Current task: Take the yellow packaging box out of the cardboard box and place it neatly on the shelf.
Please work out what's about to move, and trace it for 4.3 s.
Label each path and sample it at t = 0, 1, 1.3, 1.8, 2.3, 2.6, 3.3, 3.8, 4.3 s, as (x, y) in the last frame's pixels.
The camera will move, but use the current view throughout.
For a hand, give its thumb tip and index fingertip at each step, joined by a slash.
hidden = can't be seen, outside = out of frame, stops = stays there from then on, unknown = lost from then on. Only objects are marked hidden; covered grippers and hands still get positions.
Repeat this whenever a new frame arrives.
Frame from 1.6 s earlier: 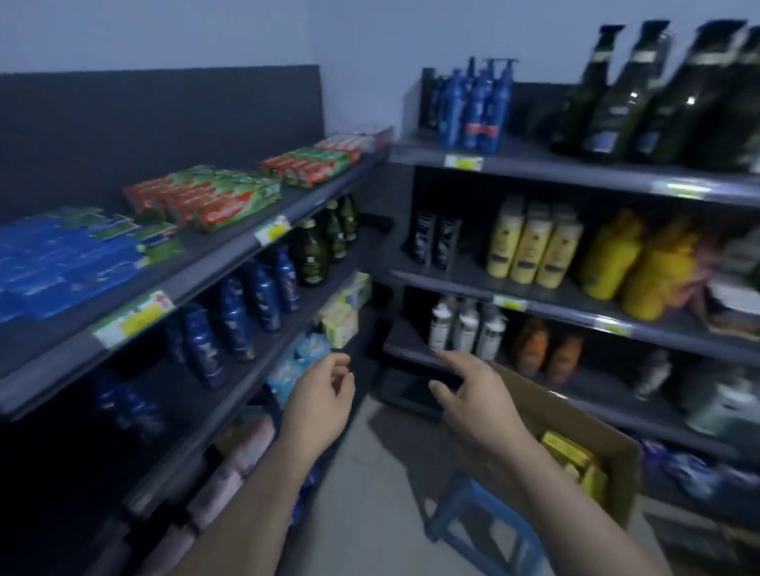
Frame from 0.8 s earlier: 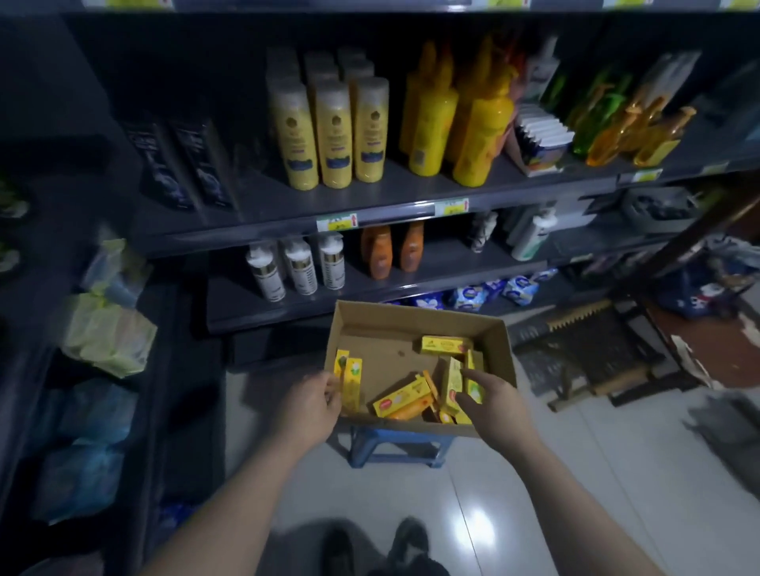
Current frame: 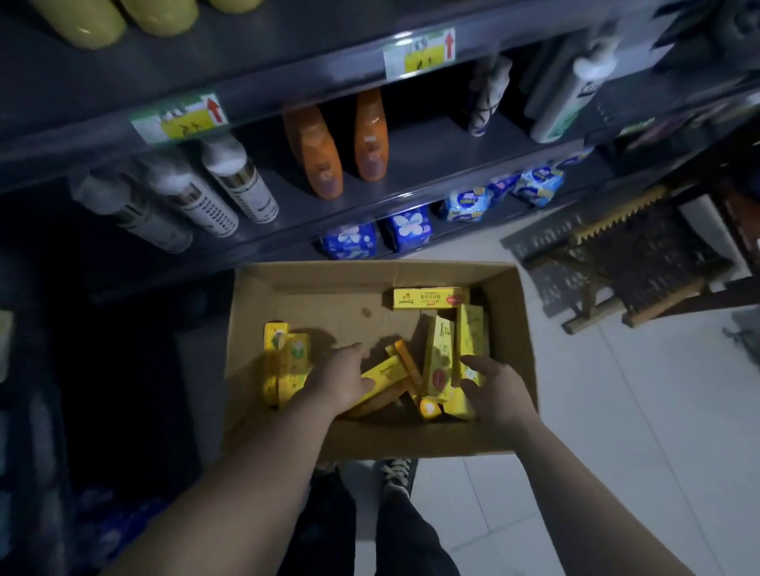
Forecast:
yellow toothpaste box with orange flap: (382, 378) (351, 331) (343, 323) (287, 294) (56, 347) outside hidden hidden hidden
pale yellow toothpaste box with orange flap: (439, 356) (439, 351) (426, 355) (400, 328) (303, 297) (98, 378) hidden hidden hidden
left hand: (372, 379)/(366, 351) (341, 310)/(329, 294) (332, 308)/(318, 302) (268, 285)/(243, 295) outside outside unknown
right hand: (465, 376)/(462, 353) (430, 377)/(441, 385) (418, 376)/(433, 385) (404, 360)/(425, 347) (319, 325)/(327, 283) (108, 427)/(77, 340) unknown

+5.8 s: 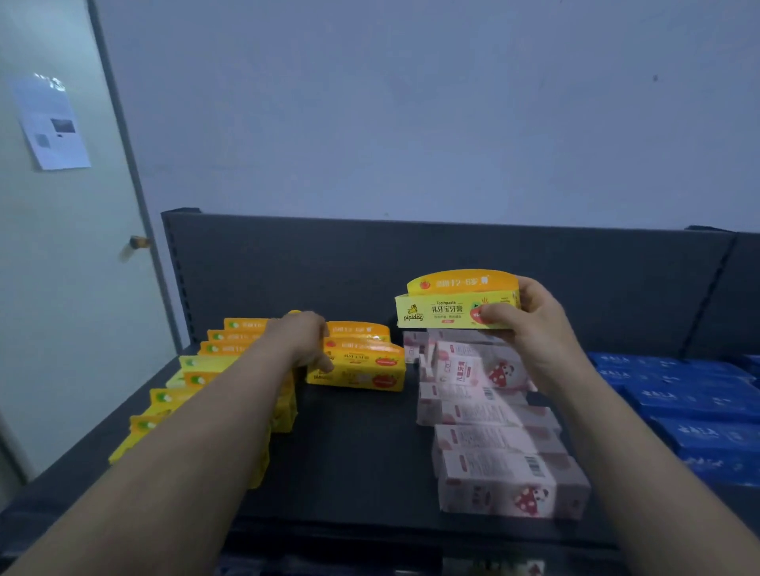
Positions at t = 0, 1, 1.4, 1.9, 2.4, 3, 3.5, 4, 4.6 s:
yellow toothpaste box with orange flap: (357, 365) (352, 348) stops
pale yellow toothpaste box with orange flap: (457, 302) (346, 383) (344, 383) (357, 389) stops
left hand: (336, 365)/(326, 331) (292, 341)/(288, 325) (297, 349)/(294, 337) (351, 360)/(348, 340) outside/(723, 452) unknown
right hand: (477, 310)/(486, 289) (373, 399)/(384, 369) (389, 384)/(381, 357) (426, 374)/(422, 332) outside unknown

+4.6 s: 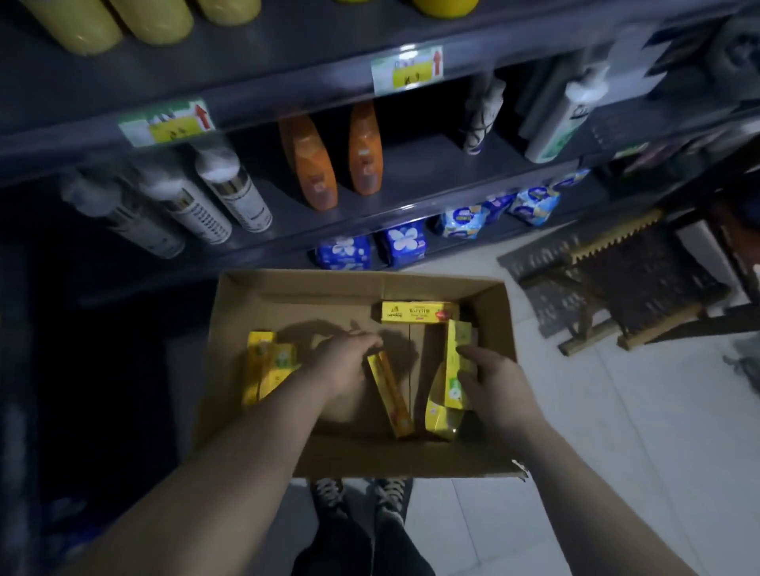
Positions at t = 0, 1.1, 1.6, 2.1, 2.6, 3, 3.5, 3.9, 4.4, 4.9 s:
yellow toothpaste box with orange flap and round tab: (389, 392) (333, 351) (326, 345) (267, 335) outside hidden hidden hidden hidden hidden
yellow toothpaste box with orange flap and red fruit: (419, 312) (408, 311) (402, 330) (383, 316) (329, 310) hidden hidden hidden hidden hidden
left hand: (354, 367)/(383, 334) (321, 358)/(315, 330) (317, 351)/(306, 330) (254, 339)/(238, 314) outside unknown
right hand: (462, 371)/(458, 343) (429, 326)/(420, 292) (419, 321)/(412, 314) (407, 290)/(399, 293) (357, 277)/(335, 299) unknown

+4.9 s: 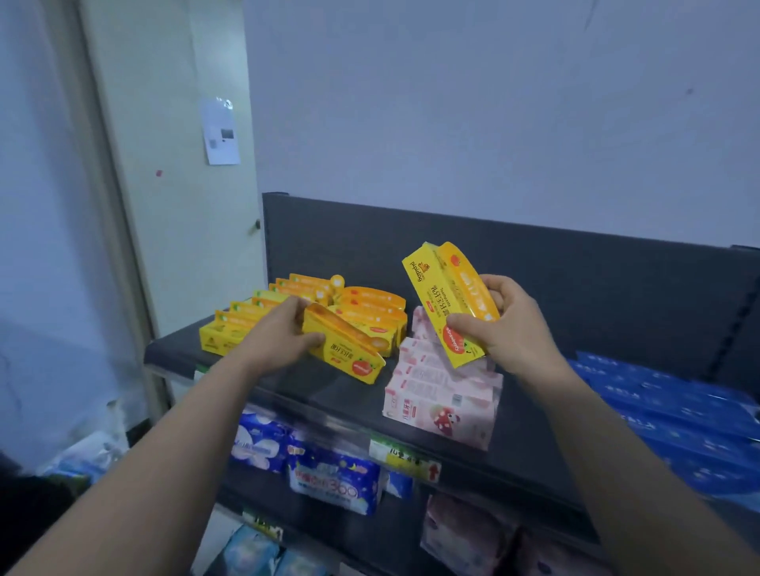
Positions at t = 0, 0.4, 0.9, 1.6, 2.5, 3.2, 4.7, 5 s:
yellow toothpaste box with orange flap and red fruit: (450, 303) (444, 286) (406, 305) (335, 354) stops
left hand: (325, 333)/(317, 314) (332, 335)/(330, 306) (330, 332)/(338, 312) (277, 282)/(290, 276) (516, 356)/(526, 349) unknown
right hand: (445, 320)/(469, 283) (436, 300)/(461, 269) (405, 316)/(420, 284) (339, 363)/(348, 330) (580, 427)/(612, 382) unknown

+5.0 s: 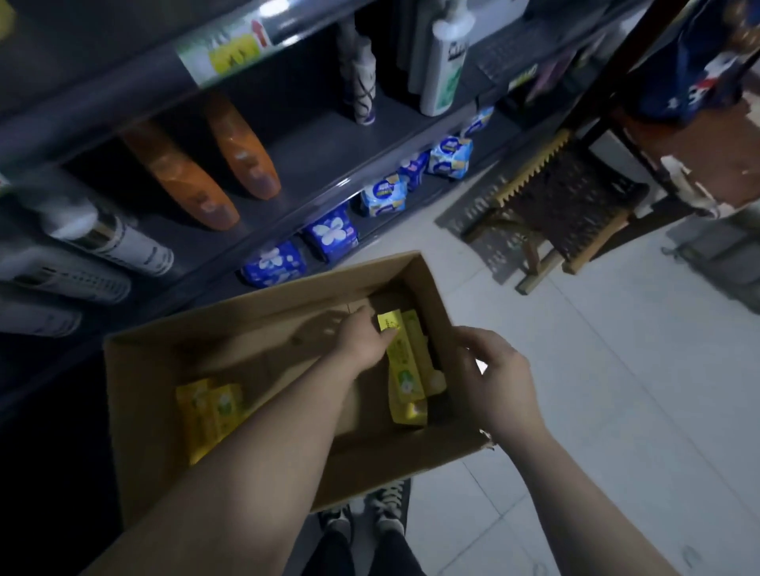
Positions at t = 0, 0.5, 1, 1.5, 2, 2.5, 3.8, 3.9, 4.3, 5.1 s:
yellow toothpaste box with green apple: (403, 356) (397, 358) (301, 367) (273, 367) (107, 351) hidden hidden hidden hidden hidden
pale yellow toothpaste box with yellow flap and pink fruit: (407, 407) (407, 407) (406, 378) (400, 362) (315, 336) hidden hidden hidden hidden hidden
left hand: (395, 327)/(371, 314) (389, 333)/(367, 317) (281, 344)/(266, 348) (248, 346)/(239, 348) (73, 333)/(81, 351) unknown
right hand: (463, 347)/(447, 333) (456, 351)/(444, 335) (399, 398)/(406, 400) (375, 389)/(412, 360) (319, 316)/(310, 340) unknown

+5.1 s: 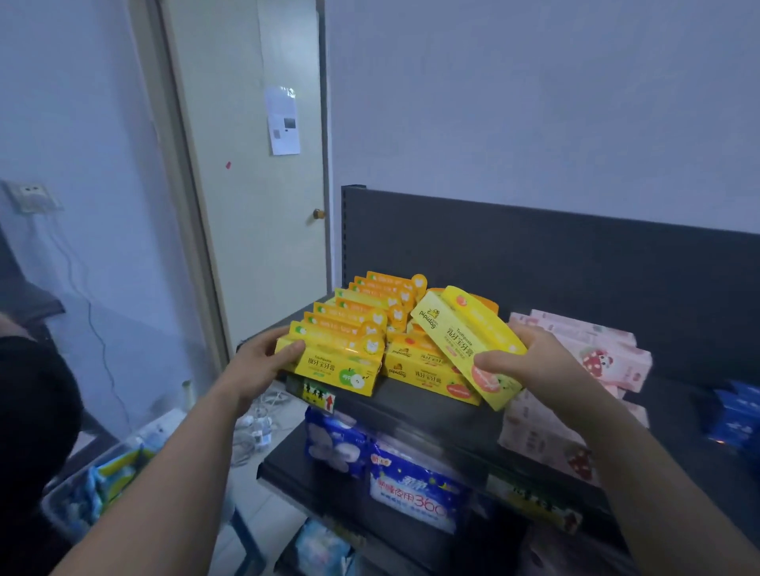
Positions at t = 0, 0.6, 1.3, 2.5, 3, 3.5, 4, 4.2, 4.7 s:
yellow toothpaste box with green apple: (330, 360) (314, 352) (317, 353) (295, 344) hidden hidden hidden hidden hidden
pale yellow toothpaste box with yellow flap and pink fruit: (470, 344) (463, 349) (448, 374) (435, 385) (435, 385) hidden hidden hidden hidden
left hand: (305, 341)/(306, 328) (294, 337)/(292, 324) (298, 345)/(298, 326) (404, 308)/(411, 295) outside unknown
right hand: (473, 360)/(475, 350) (448, 359)/(453, 349) (433, 386)/(442, 366) (509, 382)/(517, 347) outside unknown

